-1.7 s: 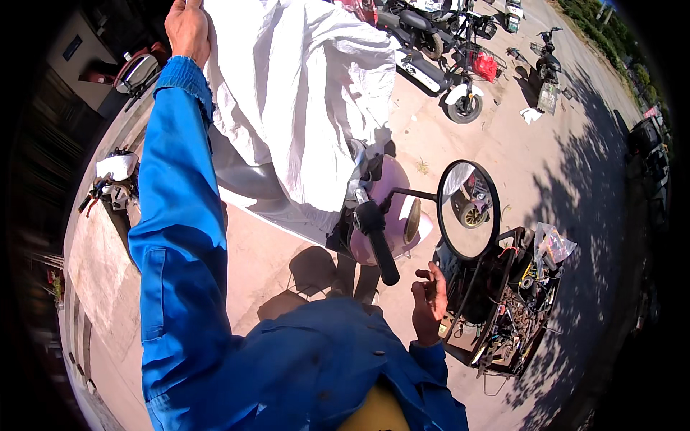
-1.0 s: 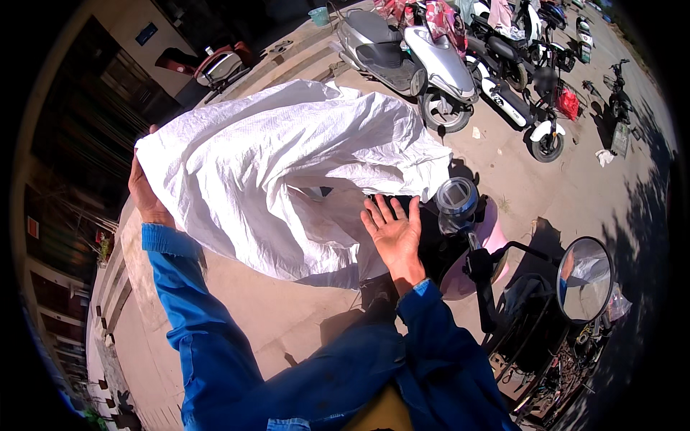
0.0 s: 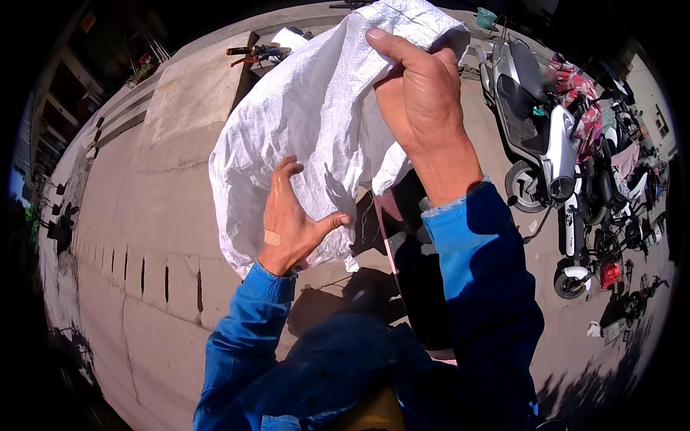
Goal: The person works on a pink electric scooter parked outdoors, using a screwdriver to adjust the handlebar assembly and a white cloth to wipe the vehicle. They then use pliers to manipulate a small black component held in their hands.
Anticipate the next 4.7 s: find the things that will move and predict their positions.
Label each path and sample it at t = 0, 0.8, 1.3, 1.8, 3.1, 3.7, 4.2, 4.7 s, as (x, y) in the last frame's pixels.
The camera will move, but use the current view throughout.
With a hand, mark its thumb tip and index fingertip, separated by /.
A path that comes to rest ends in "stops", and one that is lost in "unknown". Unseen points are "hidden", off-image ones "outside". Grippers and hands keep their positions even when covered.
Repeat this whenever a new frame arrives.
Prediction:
white woven plastic sack: (318, 129) (305, 119) (251, 68) (338, 34) (370, 66) (376, 44) (307, 51) (319, 63)
left hand: (338, 201)/(288, 161) (193, 78)/(197, 78) (146, 39)/(149, 42) (368, 36)/(368, 30) (412, 96)/(411, 96) (295, 23)/(303, 23) (246, 34)/(248, 34) (267, 43)/(269, 42)
right hand: (386, 37)/(385, 18) (369, 30)/(369, 34) outside (441, 6)/(436, 5) (449, 49)/(446, 52) (437, 75)/(441, 69) (378, 21)/(372, 18) (389, 33)/(386, 29)

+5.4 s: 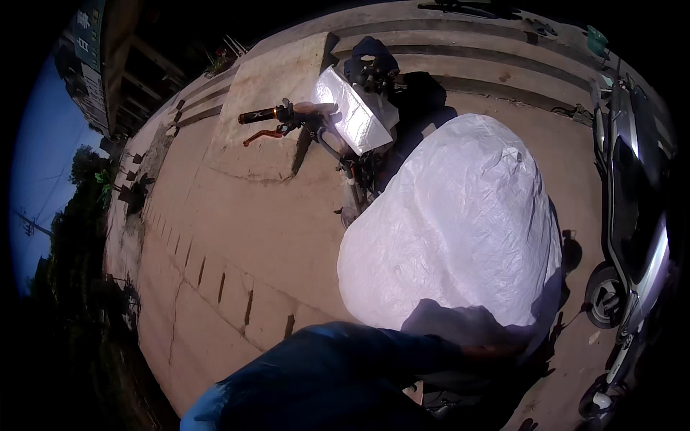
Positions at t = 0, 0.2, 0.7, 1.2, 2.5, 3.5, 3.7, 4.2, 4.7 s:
white woven plastic sack: (458, 232) (441, 298) (496, 343) (458, 341) outside stops
left hand: (485, 356)/(500, 329) (398, 336)/(400, 312) (304, 322)/(299, 309) (300, 346)/(301, 336) outside outside outside outside unknown
right hand: (555, 302)/(566, 291) (503, 314)/(517, 298) (498, 316)/(521, 301) (459, 385)/(470, 391) outside outside outside outside unknown

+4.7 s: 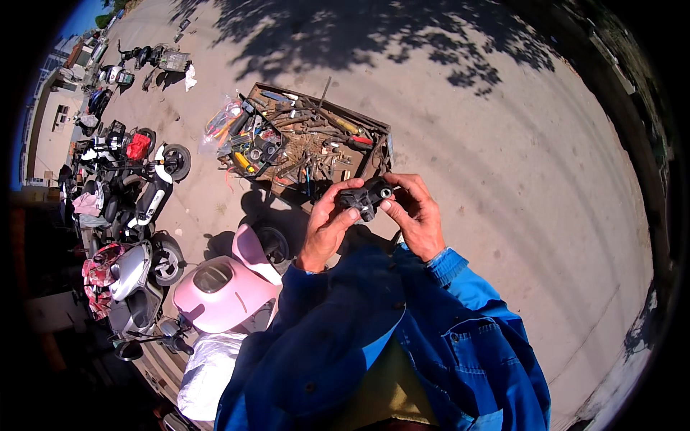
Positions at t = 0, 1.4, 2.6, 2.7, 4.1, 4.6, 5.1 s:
small black brake component: (364, 198) (385, 179) (384, 173) (383, 173) (396, 179) (391, 199) (324, 225)
left hand: (356, 211)/(359, 182) (375, 186)/(376, 161) (364, 172)/(371, 153) (365, 172)/(371, 153) (392, 189)/(388, 161) (376, 194)/(387, 197) (314, 230)/(324, 219)
right hand: (383, 203)/(386, 178) (403, 188)/(406, 169) (410, 181)/(409, 155) (413, 179)/(410, 154) (415, 184)/(394, 178) (406, 202)/(403, 190) (351, 201)/(352, 200)

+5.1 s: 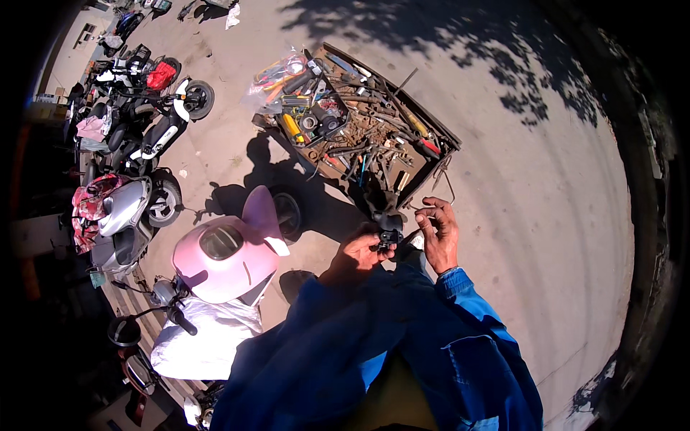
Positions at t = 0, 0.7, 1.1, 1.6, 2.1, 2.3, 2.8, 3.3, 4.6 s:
small black brake component: (388, 233) (286, 230) (288, 215) (367, 177) (420, 200) (422, 201) (422, 177) (430, 193) (429, 206)
red-handled needle-nose pliers: (429, 145) (435, 145) (429, 142) (416, 216) (458, 258) (451, 266) (453, 261) (456, 268) (466, 279)
left hand: (376, 236)/(388, 226) (273, 228)/(284, 217) (275, 202)/(285, 194) (353, 143)/(372, 154) (418, 162)/(436, 167) (420, 164)/(436, 171) (407, 146)/(437, 154) (423, 153)/(454, 171) (433, 168)/(449, 180)
right hand: (421, 216)/(422, 214) (423, 159)/(434, 141) (425, 143)/(432, 139) (421, 235)/(405, 222) (466, 281)/(438, 254) (455, 284)/(436, 269) (460, 275)/(434, 263) (464, 282)/(434, 271) (469, 288)/(437, 278)

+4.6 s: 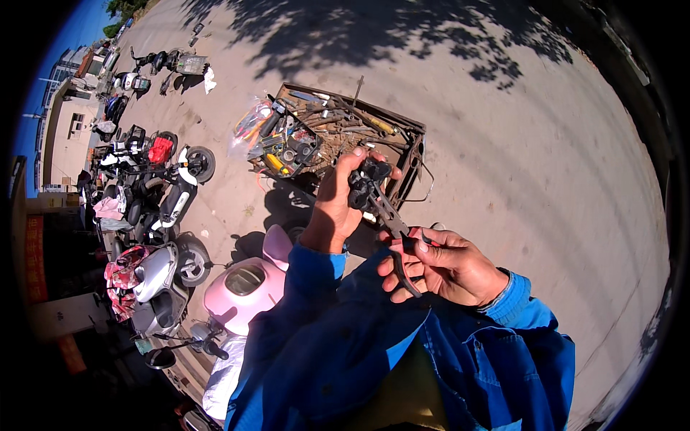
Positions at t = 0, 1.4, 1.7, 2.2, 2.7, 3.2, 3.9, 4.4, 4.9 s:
small black brake component: (368, 183) (399, 191) (401, 192) (404, 184) (404, 176) (409, 178) (419, 174) (425, 174) (428, 175)
red-handled needle-nose pliers: (399, 231) (438, 237) (434, 239) (432, 240) (434, 239) (436, 239) (445, 235) (448, 243) (453, 244)
left hand: (355, 150)/(379, 155) (387, 158)/(397, 186) (388, 159)/(397, 189) (386, 156)/(401, 181) (382, 151)/(399, 166) (388, 148)/(401, 171) (403, 140)/(418, 163) (407, 140)/(417, 168) (417, 140)/(423, 159)
right hand: (419, 243)/(388, 243) (456, 251)/(428, 248) (456, 251)/(422, 249) (453, 248)/(408, 253) (458, 250)/(413, 254) (464, 246)/(410, 249) (472, 240)/(427, 248) (466, 258)/(433, 259) (469, 268)/(437, 264)

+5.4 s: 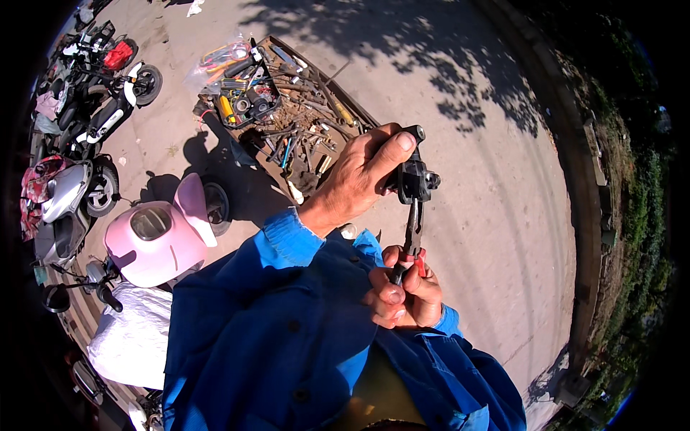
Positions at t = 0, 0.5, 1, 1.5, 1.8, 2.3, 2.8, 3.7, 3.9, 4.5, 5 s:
small black brake component: (414, 175) (414, 169) (411, 172) (389, 165) (369, 162) (365, 169) (363, 166) (350, 164) (348, 170) (349, 187) (327, 186)
red-handled needle-nose pliers: (412, 246) (411, 244) (416, 240) (404, 231) (391, 224) (389, 219) (382, 210) (371, 209) (369, 215) (364, 228) (352, 225)
left hand: (410, 135)/(410, 160) (400, 130)/(421, 154) (419, 144)/(409, 151) (393, 137)/(377, 149) (371, 131)/(366, 152) (368, 142)/(364, 155) (368, 147)/(347, 143) (359, 139)/(351, 138) (355, 143)/(336, 138) (355, 166)/(345, 166) (334, 162)/(329, 171)
right hand: (425, 270)/(391, 261) (423, 266)/(394, 260) (426, 263)/(397, 256) (407, 248)/(386, 249) (393, 240)/(379, 238) (389, 237)/(387, 237) (387, 232)/(374, 225) (366, 228)/(364, 232) (366, 231)/(361, 236) (362, 244)/(364, 249) (348, 238)/(349, 231)

